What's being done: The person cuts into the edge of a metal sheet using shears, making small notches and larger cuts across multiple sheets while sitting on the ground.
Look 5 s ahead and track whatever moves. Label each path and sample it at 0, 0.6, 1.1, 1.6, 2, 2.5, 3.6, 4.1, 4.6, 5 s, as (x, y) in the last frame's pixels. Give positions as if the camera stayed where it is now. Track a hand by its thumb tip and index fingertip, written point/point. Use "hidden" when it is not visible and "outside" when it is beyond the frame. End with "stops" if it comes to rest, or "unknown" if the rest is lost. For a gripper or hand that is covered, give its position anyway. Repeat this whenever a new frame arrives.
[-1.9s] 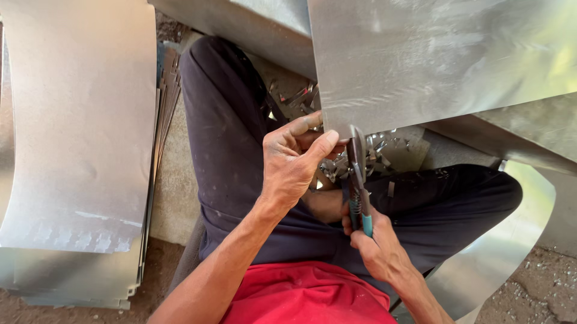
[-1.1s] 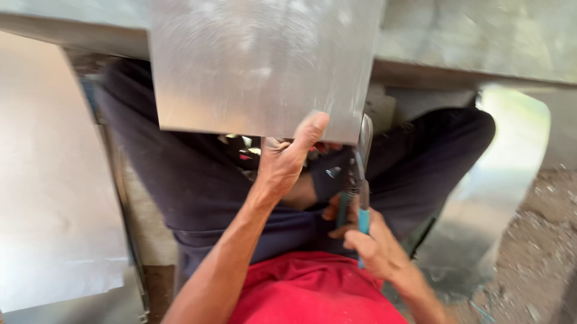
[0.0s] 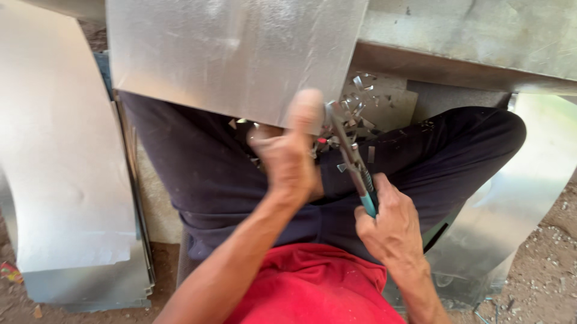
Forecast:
metal shears with teal handles: (355, 164) (377, 185) (389, 177) (336, 186) (299, 171) (350, 170) (317, 172) (348, 202) (355, 183) (345, 172)
creased silver metal sheet: (234, 45) (307, 41) (345, 56) (243, 45) (208, 30) (243, 30) (366, 42) outside outside outside
left hand: (308, 94)/(306, 96) (341, 122)/(346, 119) (394, 126)/(395, 121) (240, 117)/(239, 118) (224, 161)/(195, 120) (273, 163)/(270, 132) (258, 148)/(244, 139) (321, 37)/(321, 92) (197, 70)/(204, 73) (180, 33)/(164, 31)
right hand: (366, 208)/(372, 192) (355, 234)/(343, 210) (365, 227)/(357, 217) (362, 246)/(337, 215) (326, 220)/(303, 190) (370, 213)/(368, 202) (330, 219)/(330, 218) (357, 245)/(358, 244) (364, 234)/(356, 232) (359, 223)/(350, 220)

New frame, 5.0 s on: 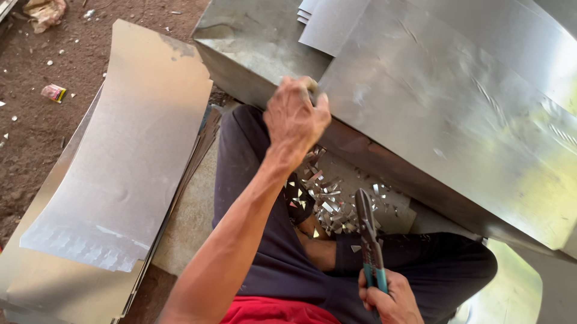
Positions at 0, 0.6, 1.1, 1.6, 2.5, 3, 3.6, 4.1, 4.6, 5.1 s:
metal shears with teal handles: (370, 241) (368, 229) (375, 231) (384, 265) (365, 235) (363, 232) (361, 234) (362, 236) (392, 281) (396, 264)
creased silver metal sheet: (455, 121) (425, 118) (432, 121) (417, 124) (443, 167) (436, 173) (436, 177) (441, 178) (382, 131) (383, 137)
left hand: (325, 100)/(314, 95) (323, 181)/(321, 168) (337, 162)/(325, 158) (390, 176)/(375, 196) (376, 176)/(379, 175) (370, 179)/(373, 175) (374, 181)/(377, 176) (399, 140)/(381, 155) (424, 212)/(418, 214) (425, 217)/(421, 214)
right hand: (371, 291)/(362, 286) (395, 276)/(378, 255) (405, 271)/(406, 268) (377, 315)/(367, 308) (347, 281)/(340, 261) (343, 275)/(334, 260) (346, 274)/(341, 262) (348, 274)/(346, 274) (371, 314)/(359, 289) (379, 296)/(370, 289)

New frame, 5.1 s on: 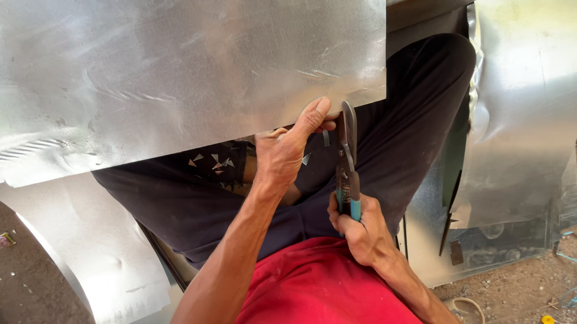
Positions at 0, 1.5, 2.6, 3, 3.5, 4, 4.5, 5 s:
metal shears with teal handles: (348, 167) (257, 158) (347, 166) (354, 157) (337, 181) (337, 158) (339, 177) (377, 160)
creased silver metal sheet: (189, 67) (61, 85) (225, 31) (252, 29) (201, 28) (158, 37) (156, 39) (81, 30)
left hand: (324, 107)/(326, 100) (198, 164)/(165, 111) (342, 105)/(345, 106) (349, 109)/(351, 104) (322, 106)/(324, 97) (317, 112)/(308, 106) (333, 116)/(324, 108) (266, 114)/(249, 94)
right hand: (345, 217)/(336, 214) (285, 200)/(278, 192) (325, 218)/(310, 193) (334, 210)/(325, 203) (332, 232)/(310, 207) (332, 212)/(317, 188) (339, 232)/(327, 224) (390, 204)/(387, 195)

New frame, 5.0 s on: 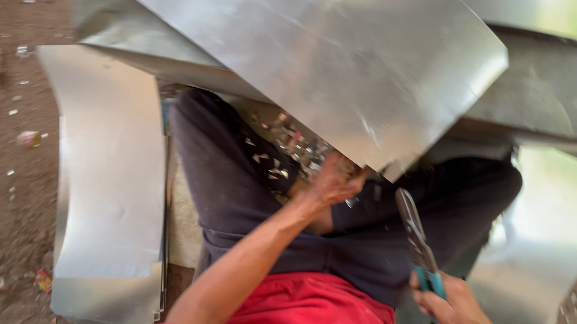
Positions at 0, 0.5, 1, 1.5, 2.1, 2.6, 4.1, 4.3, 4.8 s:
metal shears with teal handles: (419, 248) (404, 216) (403, 208) (364, 205) (335, 202) (328, 201) (369, 176) (388, 206) (359, 201)
creased silver metal sheet: (338, 59) (332, 68) (334, 64) (166, 133) (114, 181) (98, 141) stops
smooth silver metal sheet: (527, 14) (527, 14) (527, 14) (527, 14) (527, 14) outside (403, 22) (400, 22) (391, 51)
left hand: (372, 164)/(373, 144) (357, 176)/(351, 165) (353, 191)/(351, 172) (52, 140)/(56, 127) (175, 212)/(155, 191) (194, 5)/(189, 18) (252, 85)/(258, 115) (238, 68)/(258, 98) (247, 103)/(256, 102)
right hand: (419, 292)/(417, 284) (423, 266)/(418, 244) (435, 250)/(435, 242) (381, 244)/(377, 239) (352, 243)/(343, 235) (344, 249)/(331, 243) (406, 208)/(405, 202) (406, 249)/(404, 243) (361, 254)/(350, 239)

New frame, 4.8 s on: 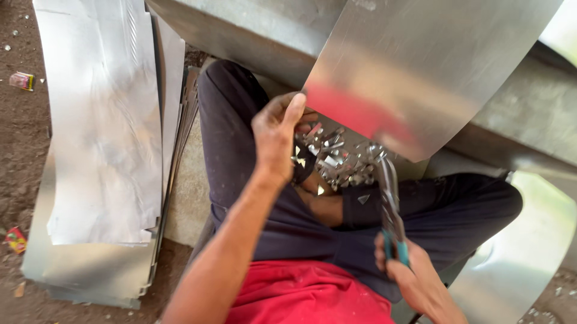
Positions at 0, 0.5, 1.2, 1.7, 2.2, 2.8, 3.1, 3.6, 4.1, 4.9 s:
metal shears with teal handles: (391, 212) (356, 191) (356, 186) (394, 223) (391, 217) (378, 224) (384, 209) (370, 179) (367, 182) (397, 215)
smooth silver metal sheet: (433, 59) (422, 88) (421, 96) (466, 101) (397, 73) (402, 70) (402, 72) (386, 73) (386, 71) (410, 53)
left hand: (302, 102)/(308, 102) (322, 112)/(324, 118) (323, 120)/(323, 126) (419, 94)/(392, 127) (432, 154)/(424, 165) (428, 141)/(422, 145) (363, 149)/(355, 108) (350, 144)/(334, 94) (355, 144)/(356, 116) (430, 167)/(430, 171)
right hand: (391, 265)/(378, 248) (361, 243)/(346, 223) (361, 231)/(353, 224) (393, 272)/(377, 249) (368, 255)/(356, 238) (361, 267)/(348, 242) (393, 267)/(370, 228) (387, 228)/(358, 194) (383, 227)/(378, 218) (368, 244)/(364, 209)

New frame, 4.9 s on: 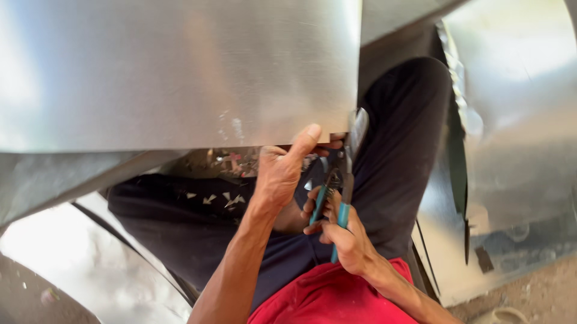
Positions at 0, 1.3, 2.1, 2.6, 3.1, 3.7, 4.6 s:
metal shears with teal handles: (341, 180) (377, 161) (264, 197) (264, 188) (266, 186) (307, 174) (297, 164)
smooth silver metal sheet: (176, 67) (120, 23) (131, 91) (125, 106) (137, 108) (159, 111) (177, 122)
left hand: (315, 129)/(326, 126) (205, 101)/(229, 90) (165, 203)/(172, 191) (167, 195)/(168, 177) (160, 184)/(175, 173) (219, 153)/(234, 137) (240, 135)/(245, 123)
right hand: (326, 233)/(308, 198) (381, 219)/(372, 209) (290, 247)/(282, 226) (287, 238)/(278, 220) (286, 231)/(285, 225) (312, 232)/(299, 203) (300, 218)/(290, 202)

